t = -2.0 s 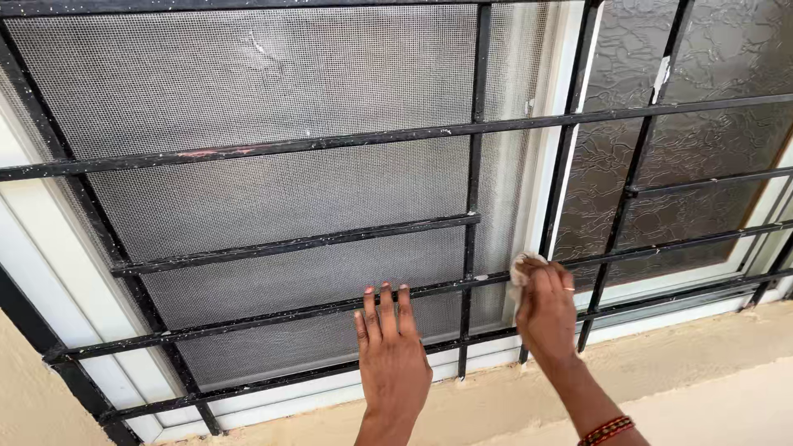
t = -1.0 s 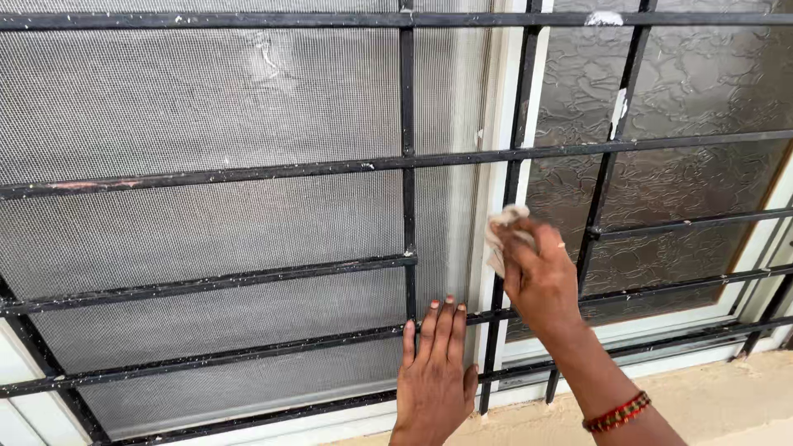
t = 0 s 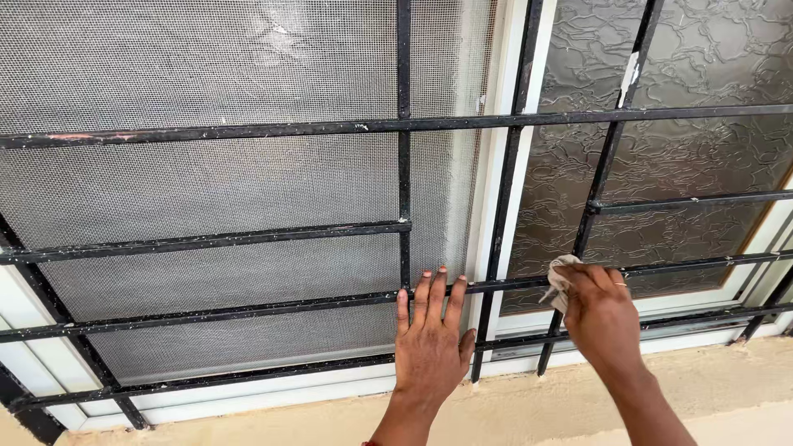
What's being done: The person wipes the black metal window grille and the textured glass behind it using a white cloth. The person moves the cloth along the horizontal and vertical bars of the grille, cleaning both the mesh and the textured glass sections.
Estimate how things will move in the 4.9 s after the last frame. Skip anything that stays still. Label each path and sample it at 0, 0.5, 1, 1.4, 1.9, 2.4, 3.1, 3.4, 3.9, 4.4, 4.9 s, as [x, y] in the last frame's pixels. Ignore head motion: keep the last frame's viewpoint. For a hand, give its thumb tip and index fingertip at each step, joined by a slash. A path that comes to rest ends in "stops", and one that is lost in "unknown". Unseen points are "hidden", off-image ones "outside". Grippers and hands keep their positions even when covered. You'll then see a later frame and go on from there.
white cleaning cloth: [563, 280] [552, 284] [480, 375] [498, 348] [511, 340] [560, 317] [575, 241] [576, 267] [582, 260] [623, 146] [601, 208]
left hand: [473, 333]/[458, 278] [462, 337]/[455, 278] [462, 349]/[456, 279] [440, 341]/[457, 279] [495, 335]/[461, 273] [495, 320]/[459, 276] [490, 307]/[453, 280] [490, 304]/[453, 279] [487, 301]/[450, 279] [500, 302]/[444, 275] [557, 263]/[493, 209]
right hand: [575, 290]/[563, 268] [559, 296]/[552, 276] [483, 386]/[476, 380] [504, 367]/[499, 351] [518, 368]/[510, 340] [562, 326]/[556, 312] [568, 267]/[567, 243] [597, 305]/[569, 282] [587, 272]/[575, 257] [624, 168]/[625, 140] [615, 211]/[593, 197]

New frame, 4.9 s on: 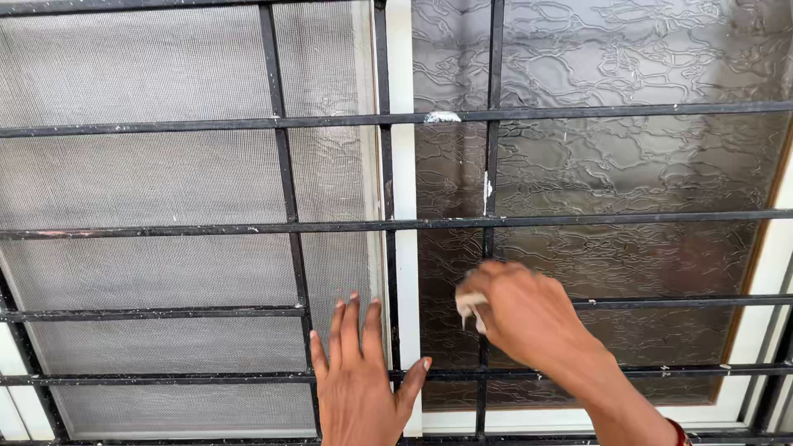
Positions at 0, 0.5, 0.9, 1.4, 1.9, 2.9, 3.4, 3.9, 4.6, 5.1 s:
white cleaning cloth: [471, 306] [405, 224] [538, 217] [533, 219] [445, 102] [557, 76] [493, 61] [486, 107] [512, 117] [615, 125]
left hand: [425, 358]/[368, 301] [413, 297]/[385, 231] [397, 279]/[374, 215] [453, 191]/[402, 112] [417, 172]/[370, 105] [425, 166]/[389, 104] [478, 160]/[467, 103] [474, 160]/[460, 99] [472, 165]/[468, 104] [473, 169]/[463, 107]
right hand: [482, 310]/[465, 295] [418, 236]/[413, 213] [553, 241]/[553, 220] [543, 239]/[543, 219] [450, 122]/[439, 95] [562, 79]/[560, 70] [485, 70]/[514, 41] [474, 107]/[491, 105] [514, 131]/[522, 108] [587, 70]/[612, 86]

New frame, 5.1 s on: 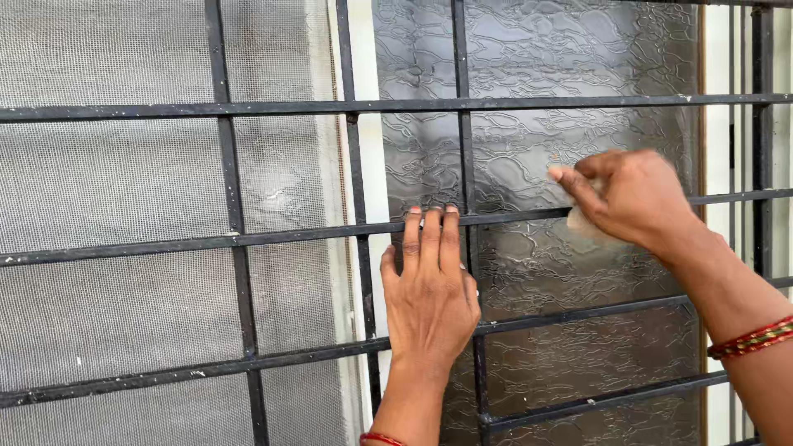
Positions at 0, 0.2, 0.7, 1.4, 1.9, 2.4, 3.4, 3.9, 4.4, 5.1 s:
white cleaning cloth: [587, 221] [609, 196] [529, 228] [530, 215] [646, 202] [641, 203] [772, 190] outside outside outside
left hand: [462, 271]/[448, 210] [458, 270]/[443, 209] [459, 271]/[445, 211] [457, 269]/[448, 207] [462, 263]/[453, 205] [622, 234]/[619, 178] [686, 238]/[689, 185] [710, 232]/[701, 177] [758, 241]/[734, 182] [758, 243]/[734, 183]
right hand: [555, 173]/[576, 185] [553, 135]/[576, 146] [505, 205]/[512, 207] [499, 226]/[518, 197] [656, 219]/[642, 185] [637, 221]/[632, 190] [791, 202]/[772, 178] outside outside [792, 188]/[784, 187]

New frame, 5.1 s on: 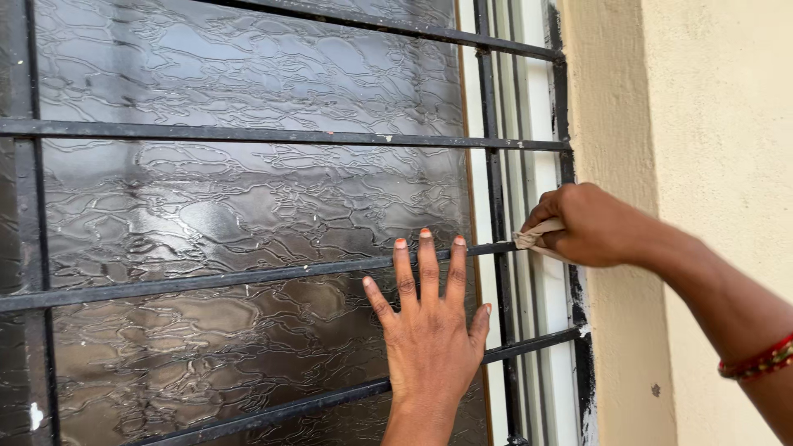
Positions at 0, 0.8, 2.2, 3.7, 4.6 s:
white cleaning cloth: [539, 235] [540, 149] [166, 109] [129, 65] [73, 50]
left hand: [489, 309]/[460, 239] [479, 307]/[456, 236] [189, 329]/[82, 209] outside outside
right hand: [534, 243]/[533, 241] [555, 147]/[561, 148] [156, 119]/[174, 93] [94, 44]/[129, 40] [53, 47]/[72, 55]

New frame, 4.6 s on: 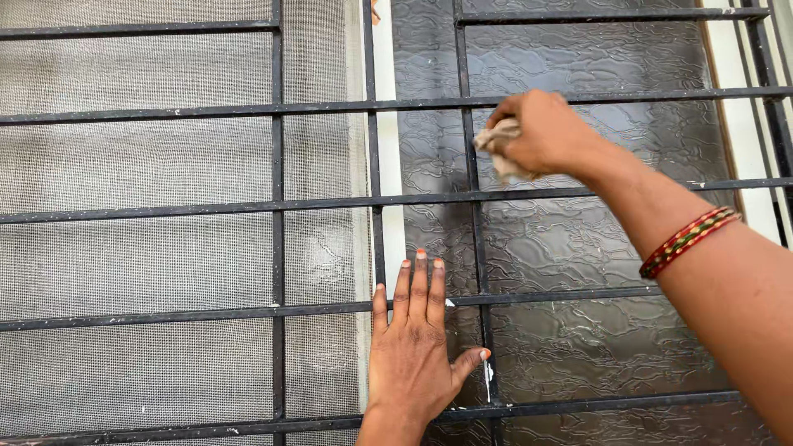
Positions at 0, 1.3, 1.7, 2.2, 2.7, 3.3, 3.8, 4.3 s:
white cleaning cloth: [501, 149] [475, 198] [378, 131] [452, 172] [376, 191] [473, 190] [520, 279] [483, 283]
left hand: [491, 350]/[434, 259] [453, 372]/[396, 277] [452, 381]/[397, 279] [455, 378]/[399, 279] [451, 381]/[401, 280] [452, 383]/[403, 281] stops
right hand: [498, 150]/[491, 151] [463, 177]/[455, 178] [371, 128]/[389, 116] [425, 150]/[423, 157] [377, 248]/[385, 190] [496, 198]/[487, 183] [526, 280]/[519, 266] [470, 316]/[483, 286]

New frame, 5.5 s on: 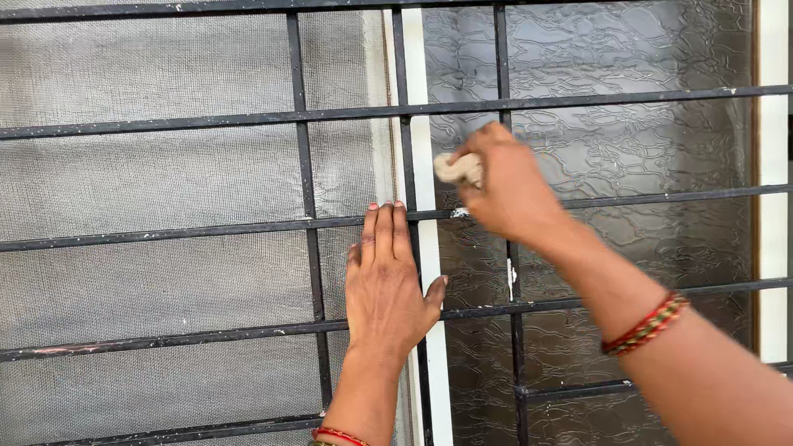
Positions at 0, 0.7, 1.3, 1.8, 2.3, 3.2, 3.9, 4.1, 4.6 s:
white cleaning cloth: [458, 168] [525, 193] [575, 198] [594, 192] [730, 191] outside outside outside outside
left hand: [444, 278]/[393, 206] [470, 285]/[397, 204] [463, 272]/[396, 208] [599, 242]/[555, 175] [616, 241]/[573, 192] [764, 252]/[736, 178] [773, 242]/[730, 181] stops
right hand: [463, 186]/[460, 163] [537, 205]/[532, 186] [565, 200]/[579, 195] [594, 191]/[593, 180] [731, 194]/[724, 186] outside outside outside outside

